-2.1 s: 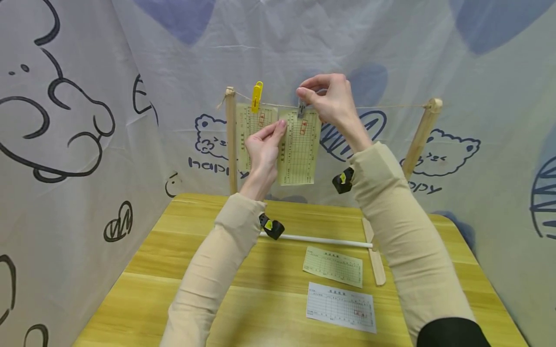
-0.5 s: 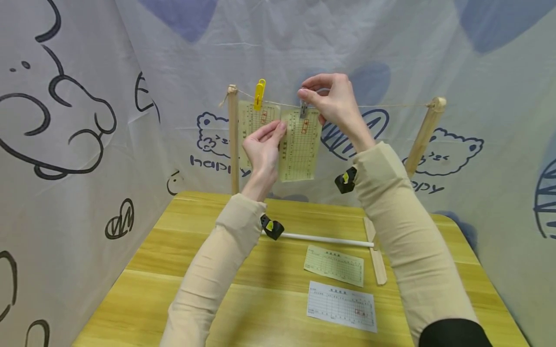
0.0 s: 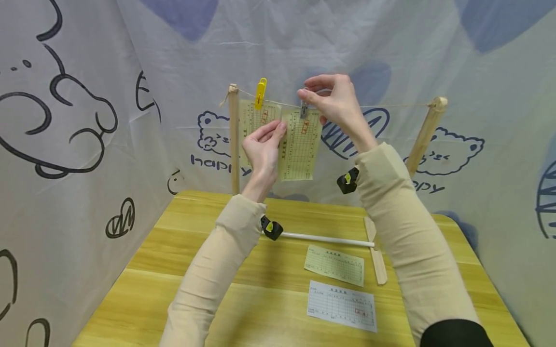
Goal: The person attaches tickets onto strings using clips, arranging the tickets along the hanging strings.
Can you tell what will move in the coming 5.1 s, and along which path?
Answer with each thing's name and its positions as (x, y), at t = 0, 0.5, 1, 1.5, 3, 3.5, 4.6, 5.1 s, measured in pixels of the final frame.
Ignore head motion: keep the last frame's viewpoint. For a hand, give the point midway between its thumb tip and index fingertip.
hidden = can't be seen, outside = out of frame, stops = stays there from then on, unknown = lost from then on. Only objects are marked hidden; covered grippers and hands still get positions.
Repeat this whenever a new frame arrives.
white paper ticket: (341, 306) (341, 306) (341, 306) (341, 306) (292, 295) (282, 294) (266, 289) (266, 289)
left hand: (281, 124) (271, 148) (287, 219) (325, 276) (298, 276) (296, 277) (280, 276) (281, 278)
right hand: (298, 91) (316, 96) (360, 201) (382, 258) (382, 266) stops

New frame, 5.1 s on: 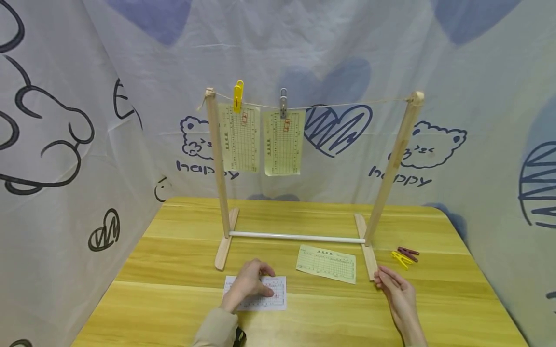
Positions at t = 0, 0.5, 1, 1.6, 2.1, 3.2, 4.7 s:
right hand: (371, 263) (371, 263) (371, 263) (371, 263) (383, 258) (387, 267) (390, 262)

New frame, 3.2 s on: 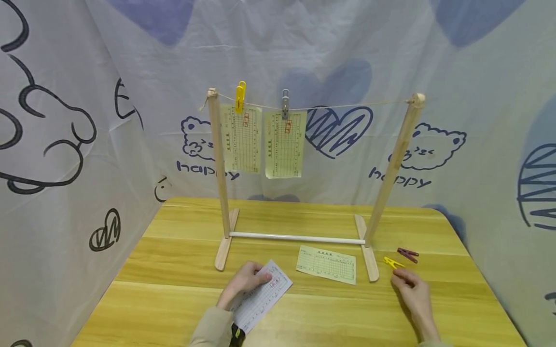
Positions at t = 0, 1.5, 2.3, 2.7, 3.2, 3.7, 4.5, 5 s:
white paper ticket: (261, 295) (261, 296) (261, 295) (266, 285) (278, 270) (291, 255) (310, 229) (313, 211)
yellow clothespin: (394, 263) (395, 265) (393, 256) (392, 242) (391, 227) (384, 205) (377, 164) (371, 144)
left hand: (270, 273) (270, 274) (269, 270) (272, 260) (279, 243) (287, 227) (301, 202) (304, 184)
right hand: (387, 268) (390, 263) (395, 245) (395, 236) (392, 220) (386, 198) (379, 157) (372, 137)

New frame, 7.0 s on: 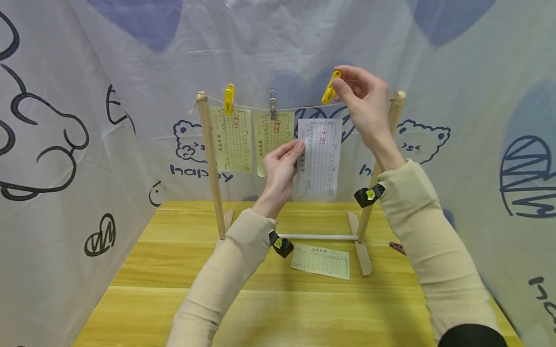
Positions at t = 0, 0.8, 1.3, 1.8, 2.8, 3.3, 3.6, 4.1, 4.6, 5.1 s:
yellow clothespin: (331, 88) (325, 87) (323, 92) (322, 93) (322, 100) (322, 102) (322, 104) stops
right hand: (328, 81) (319, 81) (318, 82) (316, 83) (316, 88) (316, 90) (316, 92) (315, 94) stops

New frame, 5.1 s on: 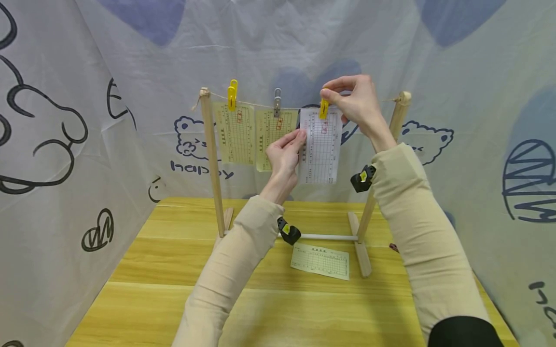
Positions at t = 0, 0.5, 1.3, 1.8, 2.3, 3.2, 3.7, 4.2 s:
left hand: (301, 132) (301, 132) (298, 131) (298, 131) (294, 137) (311, 239) (329, 252) (321, 259)
right hand: (318, 95) (318, 95) (318, 98) (318, 98) (323, 98) (378, 234) (378, 249) (376, 252)

